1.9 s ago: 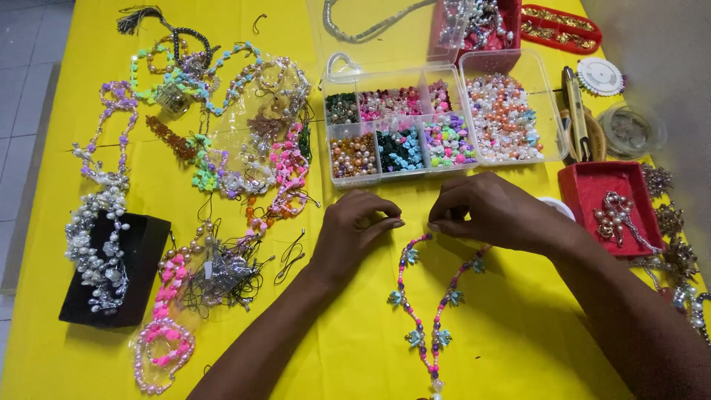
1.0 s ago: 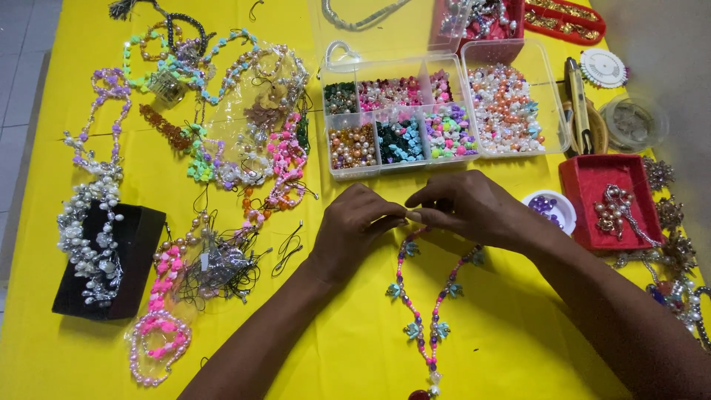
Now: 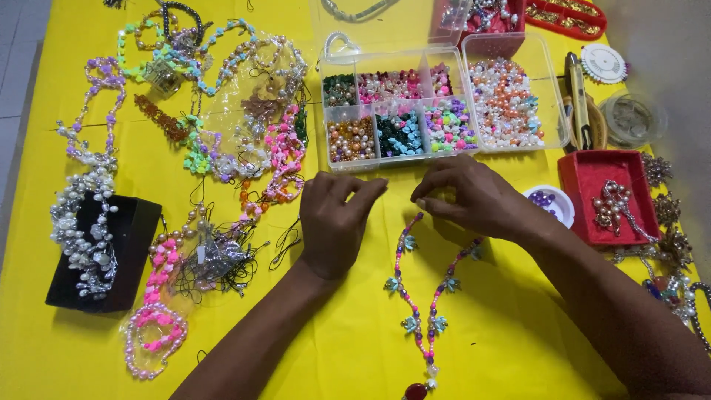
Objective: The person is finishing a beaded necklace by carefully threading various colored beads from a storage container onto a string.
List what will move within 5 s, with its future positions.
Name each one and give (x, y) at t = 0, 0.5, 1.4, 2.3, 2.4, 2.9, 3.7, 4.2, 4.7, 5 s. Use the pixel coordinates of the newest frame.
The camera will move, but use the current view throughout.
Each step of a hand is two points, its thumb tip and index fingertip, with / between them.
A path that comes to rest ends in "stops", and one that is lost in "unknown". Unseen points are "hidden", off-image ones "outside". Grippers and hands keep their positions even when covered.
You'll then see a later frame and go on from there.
left hand: (380, 187)/(387, 182) (348, 168)/(349, 162) (370, 180)/(367, 168) stops
right hand: (422, 202)/(417, 199) (422, 232)/(413, 228) (386, 83)/(403, 96) (402, 63)/(405, 83) (413, 65)/(416, 86) (405, 59)/(408, 82) (388, 75)/(394, 86) (402, 60)/(413, 81) (405, 64)/(409, 80) (397, 78)/(401, 84)

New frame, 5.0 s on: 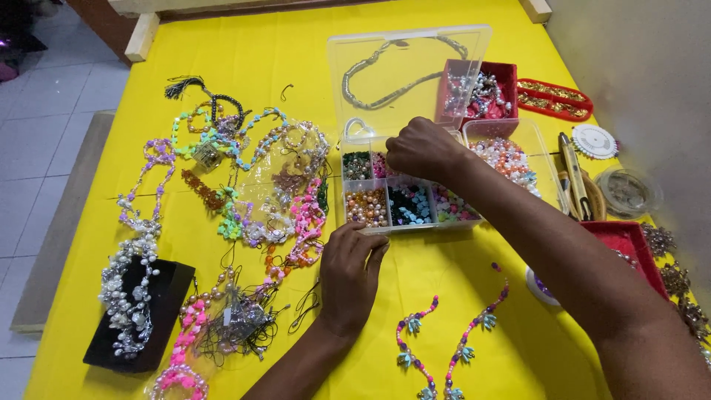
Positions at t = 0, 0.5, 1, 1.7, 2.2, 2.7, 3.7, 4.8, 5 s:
left hand: (385, 247)/(384, 237) (382, 244)/(386, 237) (383, 243)/(385, 234) (384, 245)/(386, 236) (394, 253)/(395, 244) (392, 250)/(395, 243) (409, 261)/(409, 255) (387, 258)/(391, 250) (387, 258)/(392, 249)
right hand: (407, 154)/(411, 159) (405, 149)/(412, 163) (418, 225)/(419, 217) (431, 260)/(422, 257) (443, 250)/(430, 243) (450, 248)/(442, 240) (425, 259)/(418, 258) (426, 252)/(422, 250) (425, 251)/(421, 249)

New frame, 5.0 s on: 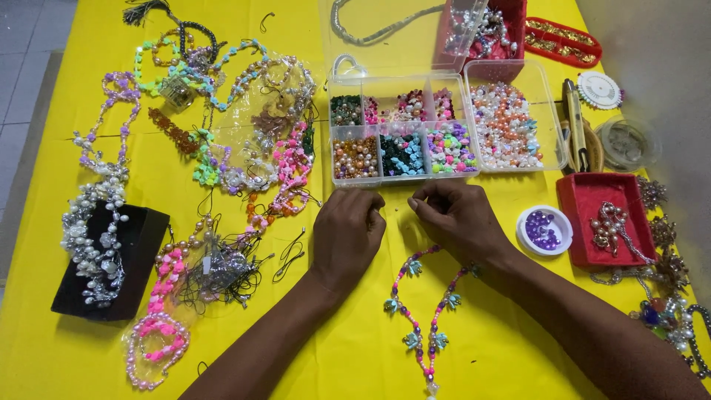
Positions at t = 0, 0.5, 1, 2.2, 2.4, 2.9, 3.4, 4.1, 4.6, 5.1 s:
left hand: (376, 210)/(381, 201) (375, 209)/(381, 201) (376, 210)/(382, 201) (383, 217)/(391, 206) (383, 218)/(391, 206) (399, 211)/(397, 208) (400, 214)/(400, 210) (391, 214)/(399, 195) (378, 214)/(387, 208) (377, 214)/(386, 208)
right hand: (416, 203)/(412, 201) (416, 204)/(413, 203) (419, 207)/(416, 206) (406, 204)/(398, 199) (408, 202)/(403, 198) (411, 211)/(406, 204) (427, 210)/(420, 193) (420, 213)/(415, 209) (417, 217)/(415, 218) (417, 218)/(413, 219)

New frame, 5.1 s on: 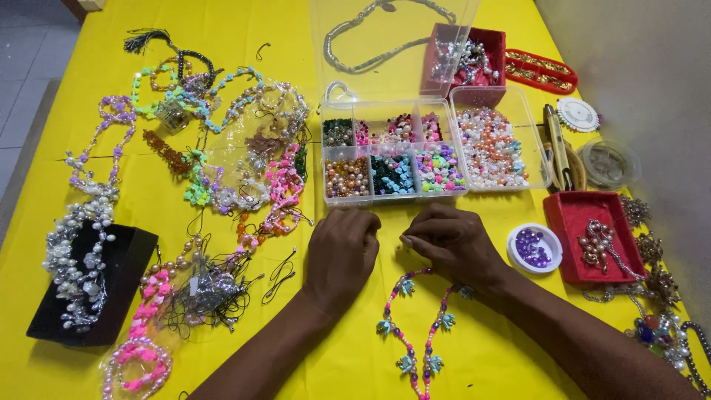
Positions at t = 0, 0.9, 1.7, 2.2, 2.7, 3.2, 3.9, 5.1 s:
left hand: (368, 234)/(377, 228) (373, 238)/(379, 240) (383, 249)/(394, 243) (388, 239)/(396, 236) (387, 240)/(390, 237) (373, 230)/(380, 216) (384, 240)/(387, 233) (383, 239)/(385, 233)
right hand: (407, 237)/(404, 238) (421, 251)/(413, 249) (414, 250)/(408, 248) (412, 249)/(409, 245) (412, 244)/(409, 241) (418, 234)/(415, 232) (413, 239)/(412, 240) (408, 243)/(405, 242)

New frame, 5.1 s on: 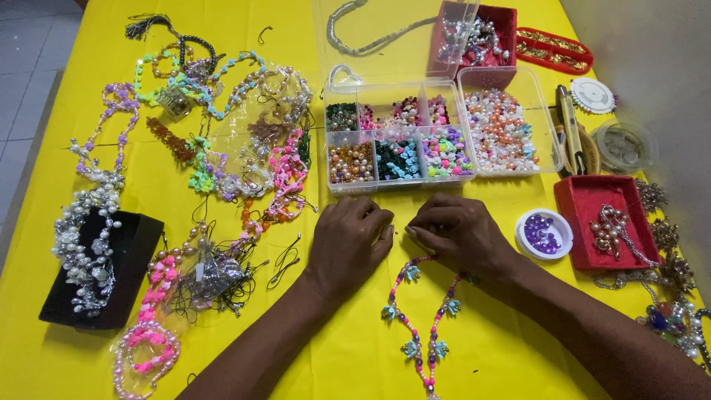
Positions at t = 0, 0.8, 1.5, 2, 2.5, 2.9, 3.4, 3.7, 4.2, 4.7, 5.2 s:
left hand: (388, 225)/(390, 219) (381, 234)/(388, 233) (384, 231)/(381, 237) (402, 232)/(402, 212) (379, 200)/(376, 198) (364, 191)/(360, 192) (381, 205)/(379, 202) (381, 207)/(382, 202) (383, 207)/(383, 199) (381, 203)/(380, 197) (389, 208)/(387, 203)
right hand: (414, 229)/(411, 228) (417, 233)/(413, 230) (403, 232)/(399, 229) (413, 226)/(408, 225) (421, 225)/(416, 223) (429, 246)/(424, 243) (413, 120)/(414, 116) (381, 106)/(388, 112) (378, 112)/(378, 106) (381, 113)/(384, 117) (404, 220)/(396, 218)

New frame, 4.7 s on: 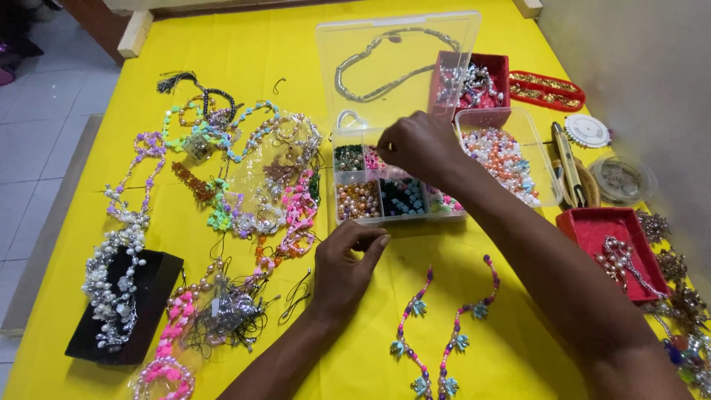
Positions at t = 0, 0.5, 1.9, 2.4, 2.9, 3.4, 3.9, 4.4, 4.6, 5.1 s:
left hand: (386, 238)/(385, 233) (394, 243)/(392, 239) (397, 253)/(396, 242) (397, 251)/(396, 242) (384, 239)/(386, 228) (387, 240)/(387, 228) (386, 239)/(389, 233) (386, 240)/(387, 227) (386, 241)/(387, 229) (391, 260)/(400, 252)
right hand: (385, 153)/(388, 156) (409, 254)/(402, 252) (419, 257)/(414, 255) (419, 252)/(413, 249) (411, 259)/(405, 255) (419, 250)/(413, 247) (415, 250)/(410, 246) (421, 255)/(415, 251) stops

